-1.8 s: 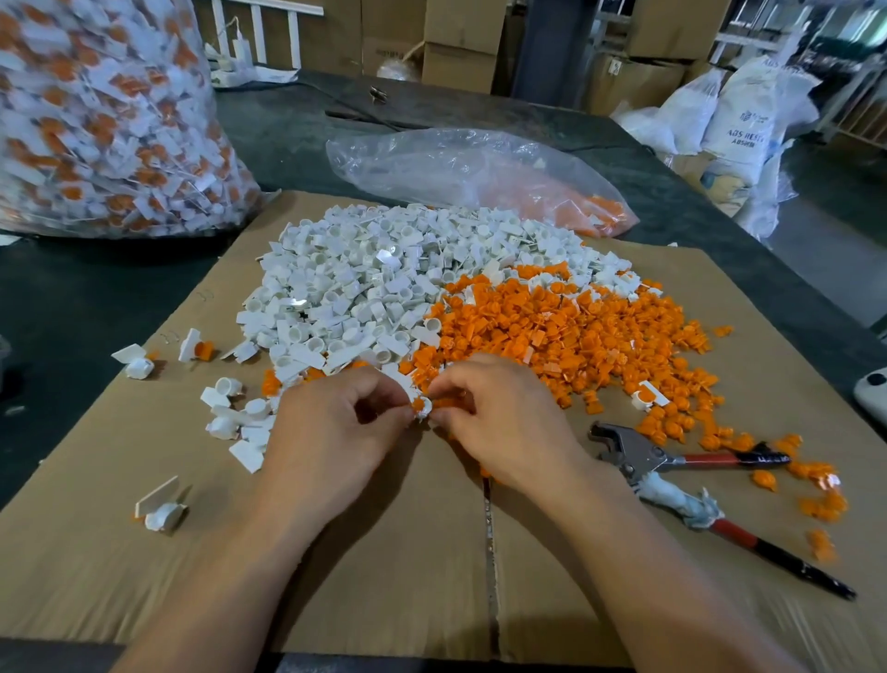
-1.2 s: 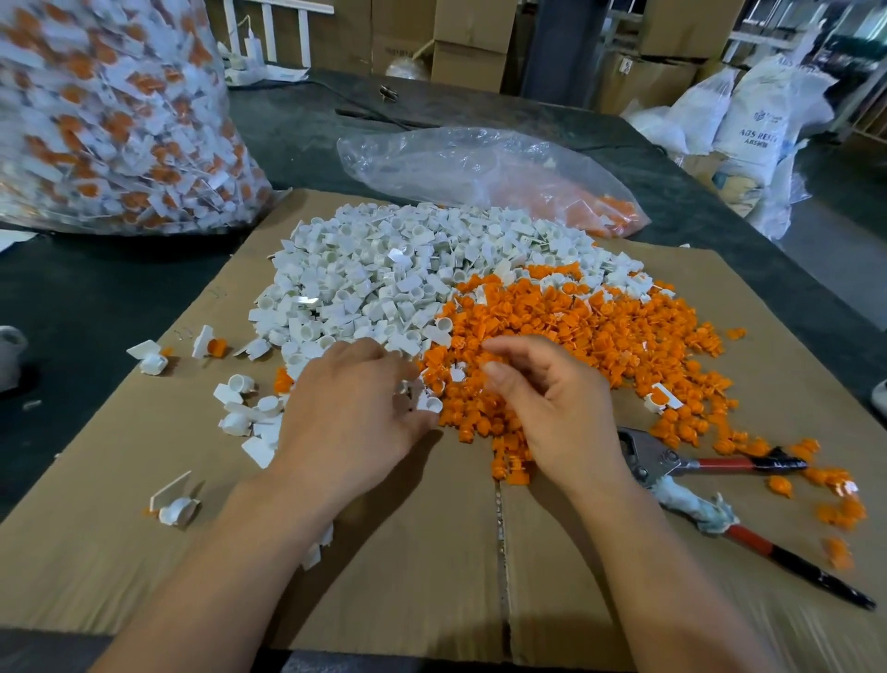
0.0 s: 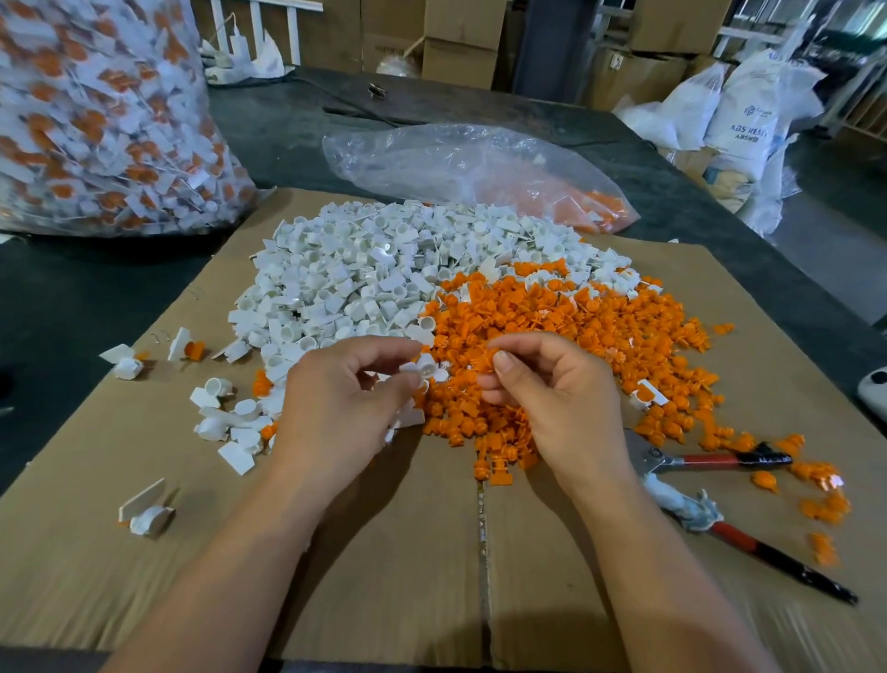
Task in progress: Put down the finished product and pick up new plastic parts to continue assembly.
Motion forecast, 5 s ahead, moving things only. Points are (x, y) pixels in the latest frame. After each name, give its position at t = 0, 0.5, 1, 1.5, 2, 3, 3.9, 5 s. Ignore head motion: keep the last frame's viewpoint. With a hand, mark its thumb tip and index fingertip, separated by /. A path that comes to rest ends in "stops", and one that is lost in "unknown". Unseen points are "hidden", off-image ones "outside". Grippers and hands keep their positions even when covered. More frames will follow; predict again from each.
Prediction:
orange plastic insert: hidden (471, 359) (452, 368) (440, 366) (446, 370) (440, 371) stops
left hand: (418, 366)/(430, 343) (424, 370)/(435, 344) (443, 385)/(448, 350) (438, 378)/(439, 345) (443, 379)/(447, 348) (442, 371)/(447, 345) (438, 387)/(440, 376) (434, 382)/(424, 376)
right hand: (489, 355)/(484, 341) (468, 363)/(467, 339) (454, 366)/(456, 360) (442, 374)/(448, 376) (447, 372)/(450, 367) (429, 386)/(440, 371) (432, 387)/(430, 342) (435, 391)/(432, 343)

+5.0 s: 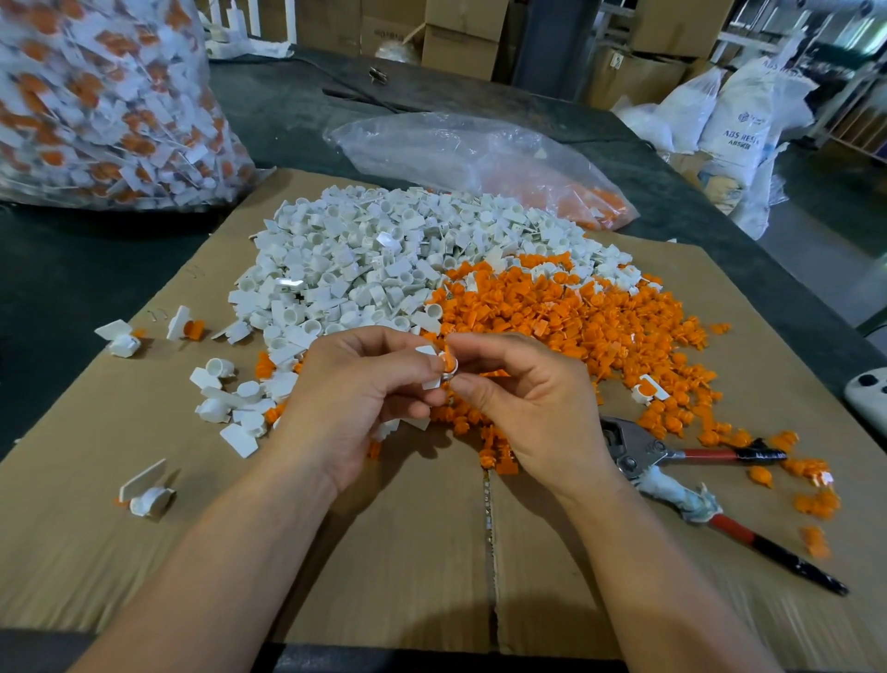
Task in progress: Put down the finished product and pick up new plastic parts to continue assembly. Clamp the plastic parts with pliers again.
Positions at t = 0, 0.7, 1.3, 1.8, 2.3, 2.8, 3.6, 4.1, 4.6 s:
red-handled pliers with cloth wrap: (683, 480) (683, 480) (683, 480) (683, 480) (683, 480) (683, 480) (691, 482) (696, 472) (749, 428)
right hand: (447, 377)/(448, 328) (450, 387)/(459, 327) (443, 383)/(450, 339) (442, 385)/(449, 336) (449, 376)/(449, 340) (466, 364)/(468, 339) (726, 572)/(688, 431) (725, 523)/(684, 450) (685, 504)/(674, 461)

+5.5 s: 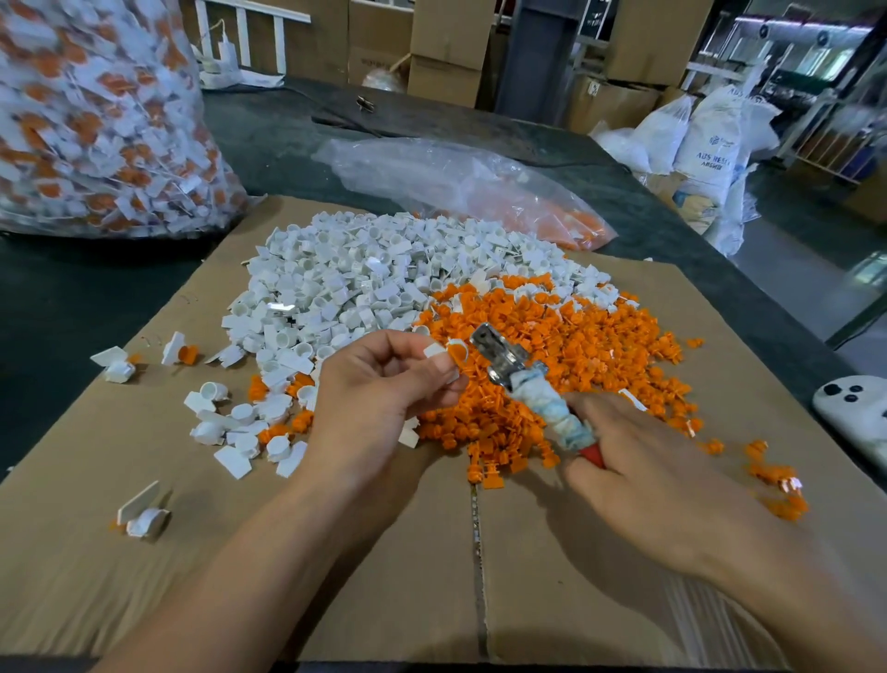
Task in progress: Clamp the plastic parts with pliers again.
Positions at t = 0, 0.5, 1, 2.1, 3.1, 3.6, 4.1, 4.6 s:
red-handled pliers with cloth wrap: (561, 416) (552, 410) (542, 418) (539, 427) (531, 431) (635, 440) (665, 480) (664, 480)
white plastic cap with tab: (445, 352) (458, 342) (451, 345) (450, 357) (445, 360) (439, 360) (451, 365) (449, 373)
left hand: (454, 364)/(439, 355) (473, 353)/(460, 346) (468, 359)/(457, 350) (471, 363)/(466, 364) (462, 367)/(459, 367) (442, 358)/(443, 358) (452, 361)/(455, 354) (446, 366)/(450, 355)
right hand: (548, 443)/(533, 392) (540, 427)/(537, 352) (524, 433)/(522, 377) (517, 449)/(544, 452) (504, 449)/(537, 457) (597, 473)/(645, 471) (654, 526)/(658, 457) (664, 537)/(649, 431)

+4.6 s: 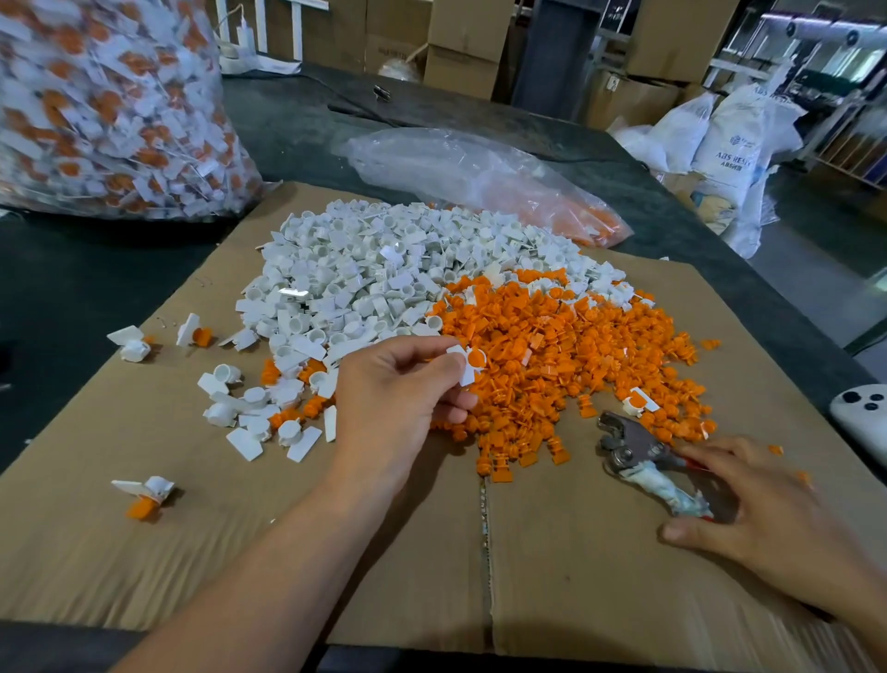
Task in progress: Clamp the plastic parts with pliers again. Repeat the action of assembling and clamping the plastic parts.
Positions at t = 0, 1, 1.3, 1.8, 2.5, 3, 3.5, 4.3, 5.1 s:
white plastic cap with tab: (466, 362) (197, 337) hidden hidden hidden (198, 344) stops
orange plastic insert: (475, 358) (211, 345) (209, 358) hidden hidden (214, 352) stops
white plastic cap with tab: hidden hidden hidden hidden (264, 321) (459, 366) (447, 360) (439, 364) (454, 373)
orange plastic insert: hidden hidden hidden hidden hidden hidden hidden (529, 363) (511, 368)
left hand: (459, 357)/(464, 345) (191, 328)/(188, 320) (207, 328)/(204, 326) (235, 352)/(246, 347) (313, 296)/(298, 295) (490, 365)/(473, 355) (451, 375)/(450, 333) (446, 365)/(446, 346) (450, 380)/(450, 379)
right hand: (675, 538)/(661, 431) (559, 446)/(560, 446) (553, 444)/(559, 449) (560, 444)/(559, 449) (560, 443)/(559, 451) (552, 438)/(546, 430) (434, 427)/(435, 391) (530, 378)/(512, 342) (499, 376)/(512, 366)

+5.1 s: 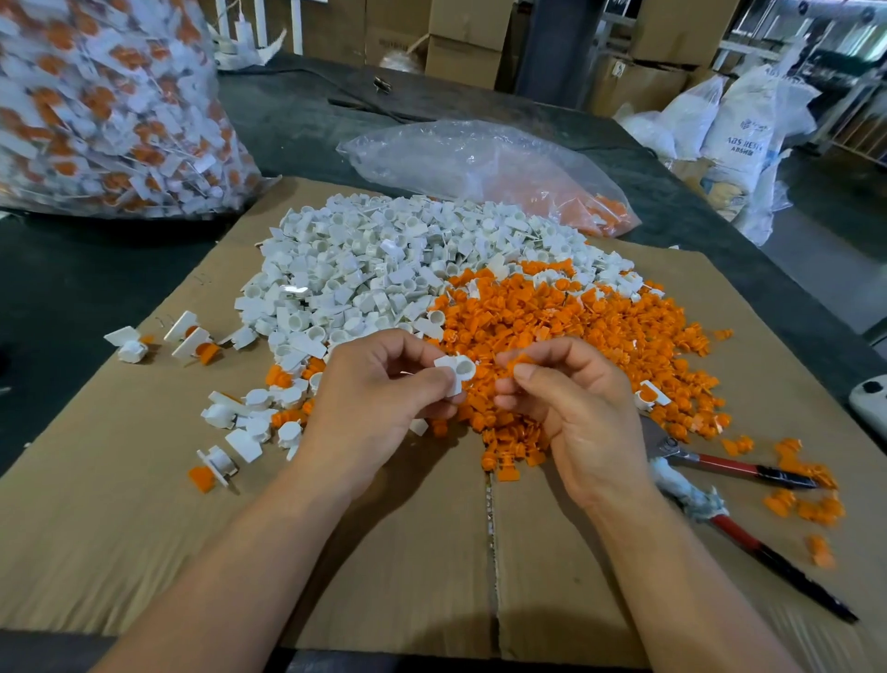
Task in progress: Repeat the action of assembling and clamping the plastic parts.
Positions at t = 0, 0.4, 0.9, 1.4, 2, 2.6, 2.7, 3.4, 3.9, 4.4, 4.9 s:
orange plastic insert: (516, 364) (494, 360) (473, 368) (477, 372) (472, 370) (470, 377) (471, 377) (468, 380) (461, 373) (464, 379) (468, 386)
left hand: (453, 376)/(453, 375) (455, 371)/(455, 374) (462, 368)/(464, 373) (464, 374)/(468, 375) (467, 370)/(469, 346) (461, 388)/(476, 377) (466, 388)/(477, 378) (461, 385)/(476, 373) (453, 378)/(453, 361) (459, 385)/(451, 372) (460, 391)/(459, 379)
right hand: (503, 372)/(516, 361) (489, 367)/(499, 359) (471, 372)/(480, 376) (473, 372)/(477, 379) (465, 383)/(472, 369) (468, 384)/(465, 335) (471, 383)/(466, 334) (462, 393)/(467, 335) (462, 396)/(468, 349) stops

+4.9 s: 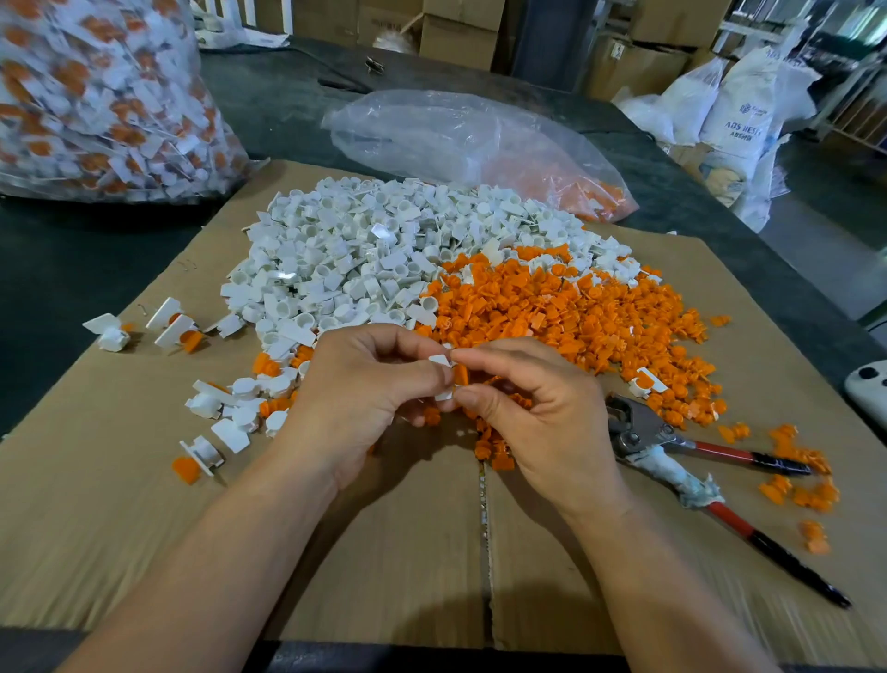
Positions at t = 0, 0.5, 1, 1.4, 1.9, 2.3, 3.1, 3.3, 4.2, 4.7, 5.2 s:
red-handled pliers with cloth wrap: (690, 473) (690, 473) (690, 473) (690, 473) (690, 473) (690, 473) (690, 473) (689, 474) (739, 430) (581, 395) (550, 382)
white plastic cap with tab: (442, 370) (444, 369) (448, 365) (452, 364) (441, 361) (442, 363) (436, 364) (436, 364) (437, 356) (438, 340) (454, 309)
orange plastic insert: (462, 373) (464, 373) (466, 372) (466, 373) (456, 363) (458, 364) (451, 365) (452, 365) (450, 353) (453, 340) (469, 310)
left hand: (453, 379)/(452, 366) (456, 377)/(458, 369) (465, 377)/(458, 367) (466, 379)/(438, 352) (454, 367)/(425, 342) (453, 367)/(427, 342) (445, 371)/(420, 345) (446, 371)/(421, 344) (449, 363)/(441, 342) (446, 343)/(442, 333) (462, 313)/(458, 301)
right hand: (453, 384)/(459, 328) (453, 384)/(459, 328) (448, 390)/(468, 326) (449, 388)/(466, 332) (456, 388)/(461, 344) (459, 381)/(465, 342) (761, 566)/(730, 422) (744, 577)/(706, 426) (718, 464)/(736, 466) (563, 419)/(569, 386) (532, 403)/(546, 346)

